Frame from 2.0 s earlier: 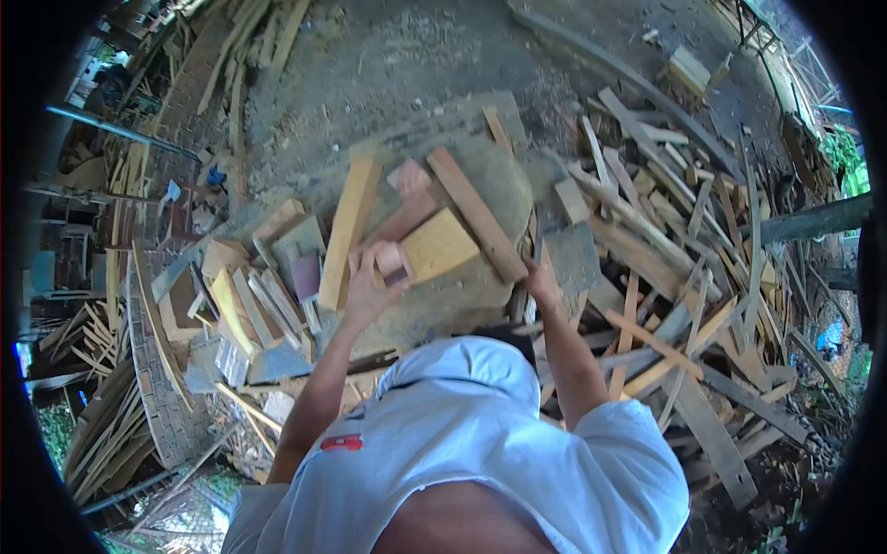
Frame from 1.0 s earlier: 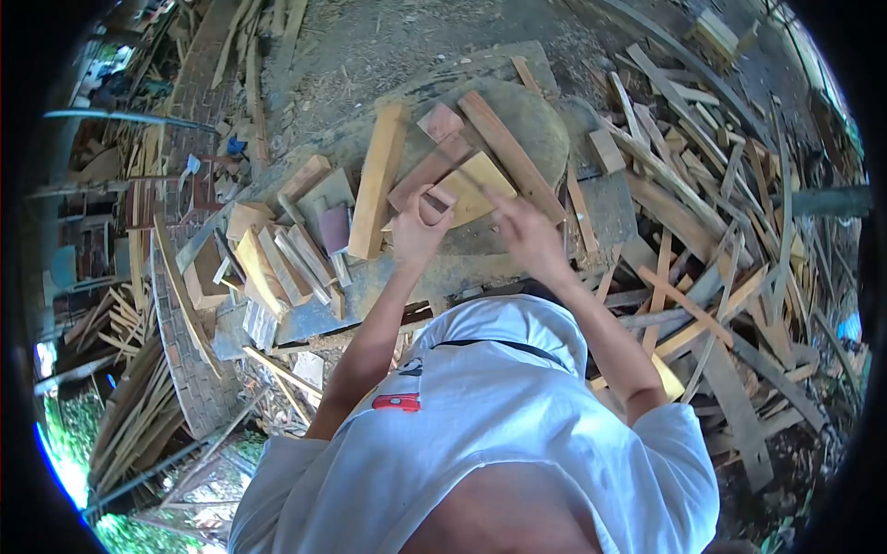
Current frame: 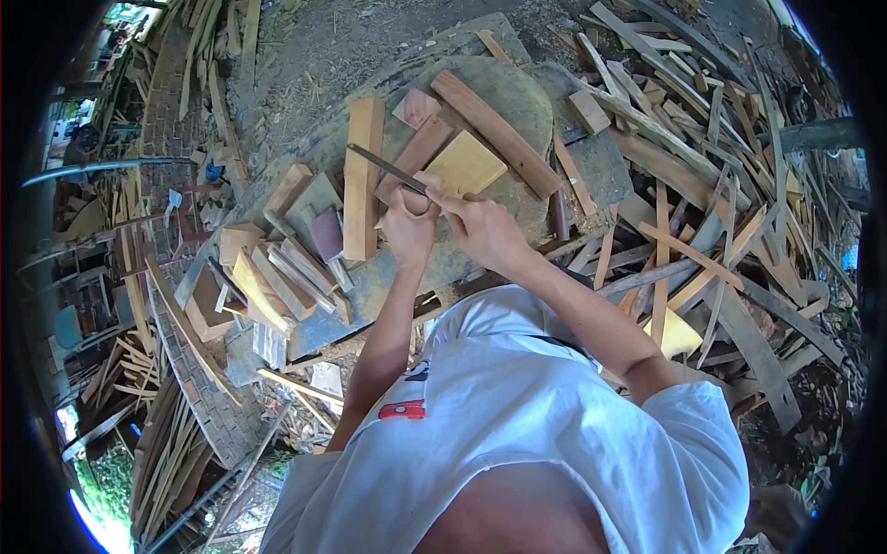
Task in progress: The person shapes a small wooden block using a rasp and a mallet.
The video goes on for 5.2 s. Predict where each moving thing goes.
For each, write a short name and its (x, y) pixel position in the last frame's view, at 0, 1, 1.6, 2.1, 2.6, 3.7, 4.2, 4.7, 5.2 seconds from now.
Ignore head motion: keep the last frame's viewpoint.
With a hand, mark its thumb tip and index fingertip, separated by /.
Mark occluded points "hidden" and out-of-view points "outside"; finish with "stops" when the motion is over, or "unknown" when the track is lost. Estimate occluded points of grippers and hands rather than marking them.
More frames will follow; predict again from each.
right hand: (456, 220)/(438, 196) (465, 225)/(446, 202) (464, 227)/(445, 204) (462, 215)/(443, 188) (460, 208)/(439, 181) (471, 215)/(446, 183) (473, 231)/(449, 201) (467, 222)/(448, 195) (465, 222)/(443, 191)

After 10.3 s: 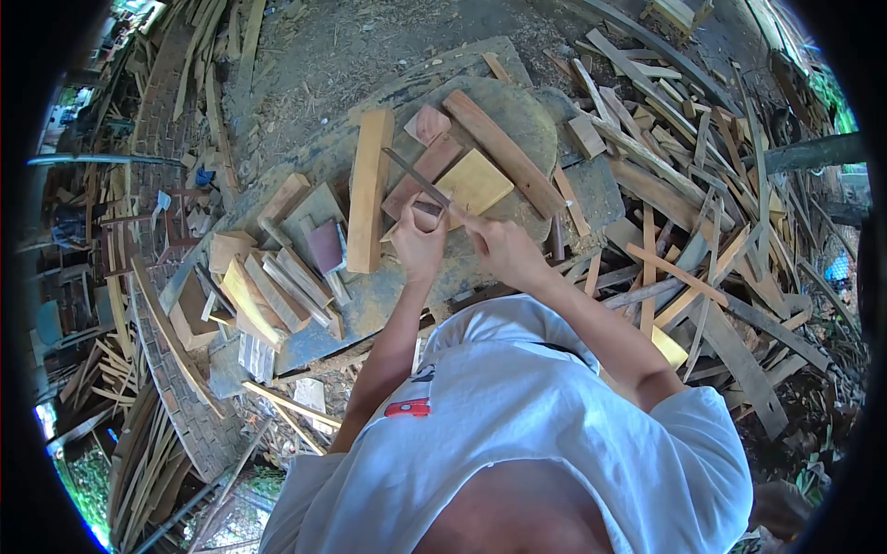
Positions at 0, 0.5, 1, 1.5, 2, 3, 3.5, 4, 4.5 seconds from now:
small pinkish wooden block: (428, 209) (429, 208) (430, 215) (420, 209) (418, 229) (414, 218) (405, 203) stops
metal rasp with white wrapped handle: (438, 195) (445, 186) (433, 176) (421, 165) (396, 167) (435, 197) (419, 191) stops
left hand: (447, 210)/(420, 193) (446, 211)/(418, 194) (453, 231)/(432, 192) (412, 212)/(401, 181) (390, 219)/(411, 184) (408, 216)/(407, 203) (422, 212)/(392, 196) stops
right hand: (478, 239)/(460, 211) (471, 209)/(458, 190) (452, 196)/(438, 202) (441, 218)/(437, 196) (426, 245)/(424, 203) (467, 220)/(460, 199) (471, 234)/(450, 201) (466, 233)/(443, 202) (469, 227)/(444, 197)

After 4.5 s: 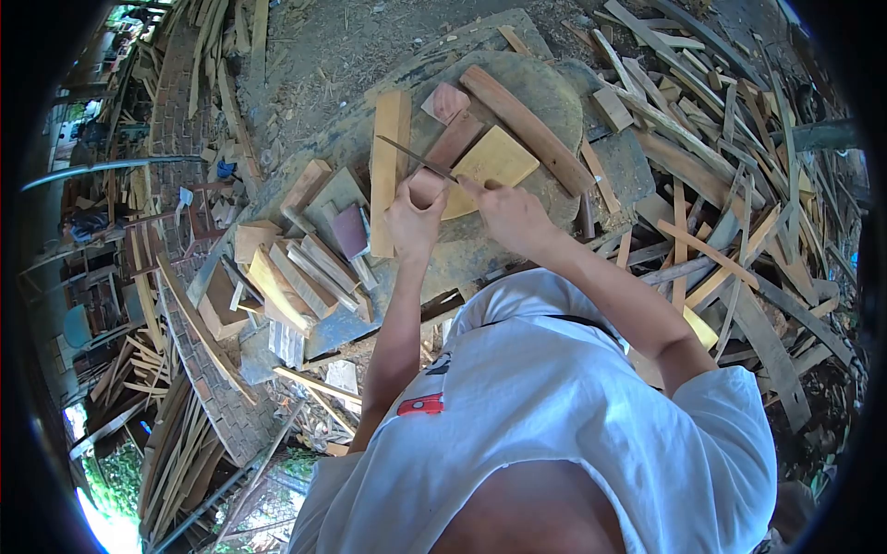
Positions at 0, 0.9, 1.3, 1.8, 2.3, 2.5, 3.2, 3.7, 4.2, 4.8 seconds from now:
small pinkish wooden block: (427, 187) (433, 191) (428, 189) (445, 185) (445, 185) (444, 186) (443, 188) (452, 226) (440, 236) (432, 220)
metal rasp with white wrapped handle: (437, 169) (440, 168) (428, 162) (452, 169) (456, 164) (456, 165) (457, 165) (473, 142) (465, 151) (459, 151)
left hand: (447, 192)/(416, 179) (449, 198)/(422, 173) (443, 197)/(416, 179) (462, 194)/(434, 183) (463, 194)/(434, 179) (462, 194)/(434, 180) (459, 195)/(431, 180) (447, 233)/(452, 189) (386, 213)/(425, 187) (396, 213)/(412, 187)
right hand: (493, 208)/(466, 178) (488, 211)/(465, 176) (469, 195)/(455, 170) (500, 210)/(499, 197) (498, 202)/(497, 191) (496, 201)/(492, 183) (497, 198)/(490, 177) (501, 170)/(480, 187) (483, 201)/(471, 204) (468, 184)/(453, 192)

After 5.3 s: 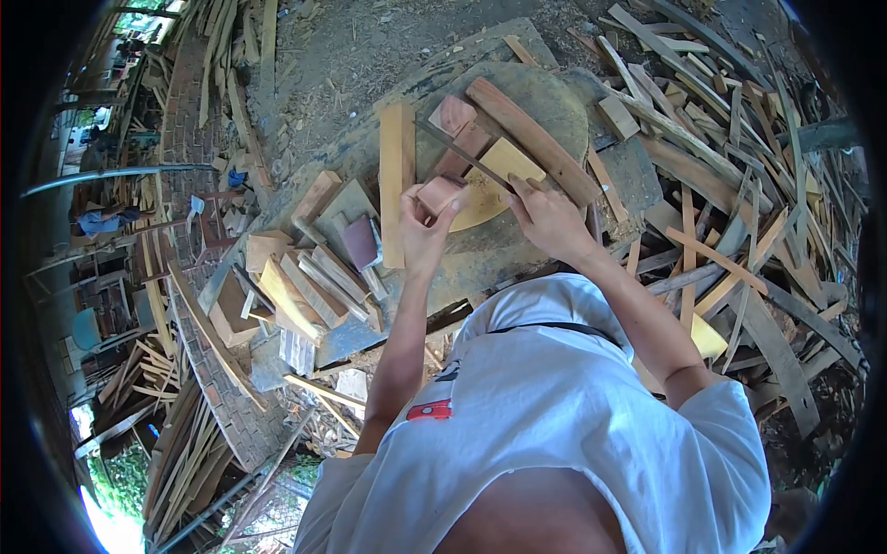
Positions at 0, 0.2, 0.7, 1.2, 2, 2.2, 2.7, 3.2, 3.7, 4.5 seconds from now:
small pinkish wooden block: (441, 197) (457, 213) (450, 199) (453, 198) (459, 202) (458, 199) (459, 199) (452, 191) (453, 197) (460, 192)
metal rasp with white wrapped handle: (481, 168) (489, 169) (502, 176) (503, 174) (555, 121) stops
chisel with dark wooden handle: (596, 222) (596, 222) (596, 222) (596, 222) (596, 222) (596, 222) (616, 199) (687, 221) (533, 213) (395, 172)
left hand: (453, 203)/(429, 186) (441, 196)/(448, 190) (462, 211)/(430, 178) (468, 221)/(436, 181) (467, 228)/(453, 177) (466, 224)/(451, 176) (464, 225)/(454, 176) (457, 219)/(450, 169) (470, 220)/(439, 161) (343, 136)/(382, 151)
right hand: (513, 199)/(516, 179) (527, 204)/(521, 179) (539, 208)/(531, 185) (537, 205)/(528, 181) (625, 150)/(625, 149) (593, 214)/(603, 206) (609, 225)/(616, 214) (721, 211)/(718, 208) (555, 114)/(575, 123) (482, 198)/(459, 152)

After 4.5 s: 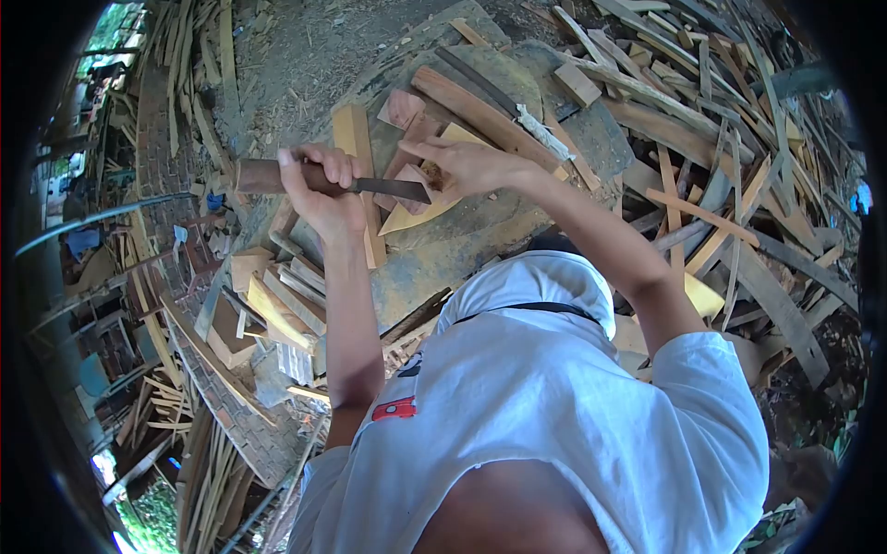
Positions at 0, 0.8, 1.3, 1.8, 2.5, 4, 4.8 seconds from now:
chisel with dark wooden handle: (333, 180) (331, 179) (337, 171) (348, 176) (362, 179) (364, 176) (335, 216)
long reddish-brown wooden beam (mallet): (486, 119) (486, 119) (486, 119) (486, 119) (486, 119) (490, 116) (463, 133)
left hand: (277, 156)/(318, 162) (245, 187)/(303, 153) (268, 167)/(324, 146) (305, 172)/(338, 151) (322, 171)/(354, 161) (360, 139)/(379, 156) (324, 186)/(345, 189)
right hand: (436, 188)/(406, 146) (428, 200)/(415, 151) (422, 202)/(421, 164) (429, 199)/(425, 160) (429, 200)/(427, 161) (513, 141)/(520, 114) (475, 171)/(484, 124)

